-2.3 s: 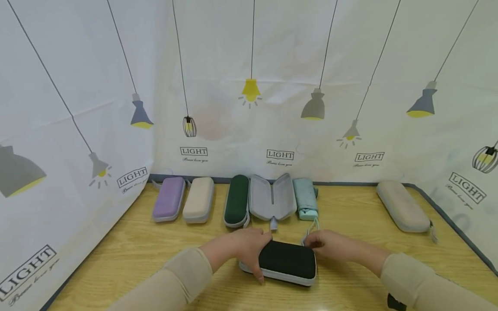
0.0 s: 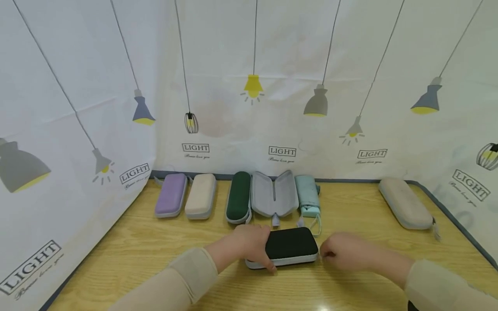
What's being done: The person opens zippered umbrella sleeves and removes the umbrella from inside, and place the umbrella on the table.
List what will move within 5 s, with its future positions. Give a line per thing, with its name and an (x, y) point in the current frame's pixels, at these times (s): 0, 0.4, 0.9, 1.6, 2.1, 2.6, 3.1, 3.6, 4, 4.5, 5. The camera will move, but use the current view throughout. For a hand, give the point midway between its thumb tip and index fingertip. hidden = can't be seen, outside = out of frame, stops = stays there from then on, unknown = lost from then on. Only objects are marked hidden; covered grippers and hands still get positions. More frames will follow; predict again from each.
black zippered case with gray lining: (282, 248) (283, 248) (289, 249) (289, 256) (290, 257) (298, 263) (291, 247) (289, 248) (290, 250) (292, 245) (294, 244)
left hand: (271, 246) (273, 246) (284, 246) (281, 246) (292, 239) (284, 235) (275, 235) (270, 240) (271, 242) (274, 244) (283, 246)
right hand: (320, 255) (307, 265) (296, 269) (314, 262) (313, 256) (317, 249) (330, 247) (327, 240) (328, 242) (332, 247) (327, 256)

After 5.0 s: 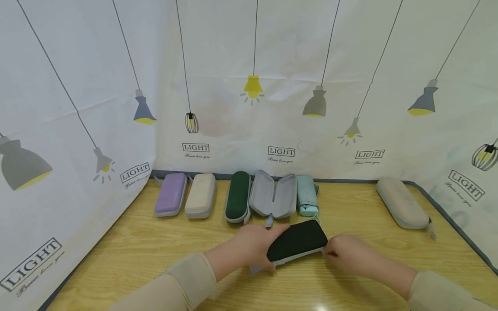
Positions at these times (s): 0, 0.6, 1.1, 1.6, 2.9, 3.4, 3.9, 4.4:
black zippered case with gray lining: (293, 243) (295, 247) (298, 247) (304, 245) (318, 243) (328, 244) (332, 244) (336, 243)
left hand: (282, 244) (287, 257) (294, 257) (304, 256) (299, 241) (307, 244) stops
right hand: (325, 254) (318, 252) (312, 258) (317, 264) (313, 243) (325, 241) (329, 236) (322, 235)

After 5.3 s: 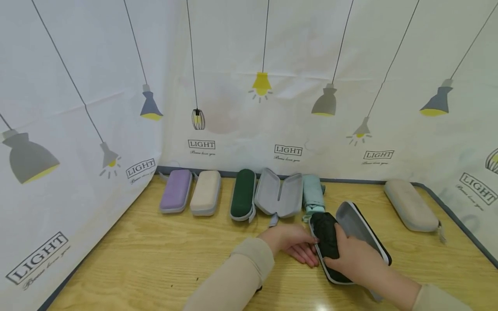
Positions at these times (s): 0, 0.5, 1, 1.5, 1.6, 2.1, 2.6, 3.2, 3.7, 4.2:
black zippered case with gray lining: (349, 244) (353, 244) (357, 247) (365, 252) (363, 250) (356, 241) (356, 239) (356, 229) (352, 206) (347, 197)
black folded umbrella: (334, 244) (340, 245) (357, 241) (385, 228) (394, 225) (403, 241) (402, 244) (392, 226) (380, 201) (376, 192)
left hand: (315, 242) (322, 250) (341, 241) (343, 238) (341, 237) (330, 220) (338, 226) (344, 221) (337, 200) (332, 192)
right hand: (326, 238) (333, 234) (348, 228) (377, 216) (386, 214) (396, 228) (382, 233) (367, 246) (361, 224) (357, 213)

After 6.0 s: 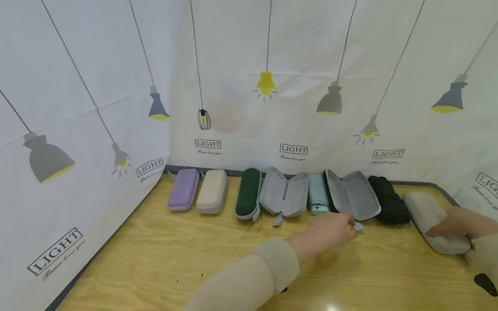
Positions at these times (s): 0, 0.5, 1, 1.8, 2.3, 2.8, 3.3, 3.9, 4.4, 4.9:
beige zippered case: (436, 223) hidden hidden (353, 250) (303, 252) (278, 255) (279, 255) (289, 259) (289, 258) (291, 255)
left hand: (352, 225) (356, 235) (339, 244) (291, 241) (282, 244) (272, 249) (273, 248) (282, 249) stops

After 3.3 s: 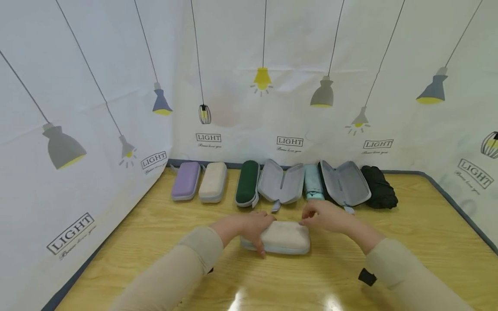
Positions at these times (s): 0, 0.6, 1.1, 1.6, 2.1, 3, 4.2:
beige zippered case: (276, 238) (285, 241) (285, 240) (287, 237) (287, 236) (294, 243) (319, 244)
left hand: (271, 233) (279, 233) (280, 233) (279, 232) (281, 234) (292, 254) (324, 257)
right hand: (298, 221) (304, 225) (313, 231) (322, 237) (311, 254) (312, 253) (345, 270)

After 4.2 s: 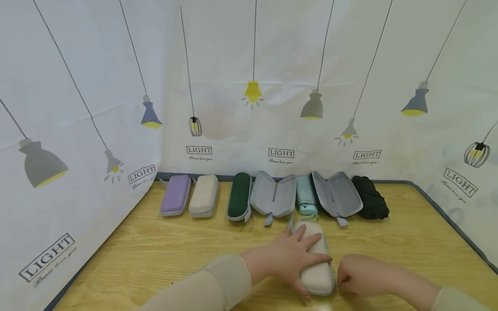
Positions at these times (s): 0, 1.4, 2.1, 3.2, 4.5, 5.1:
beige zippered case: (314, 257) (325, 258) (323, 257) (324, 251) (311, 247) (311, 247)
left hand: (318, 271) (302, 249) (302, 249) (307, 250) stops
right hand: (340, 284) (360, 258) (354, 281) (296, 278) (323, 259) (316, 252)

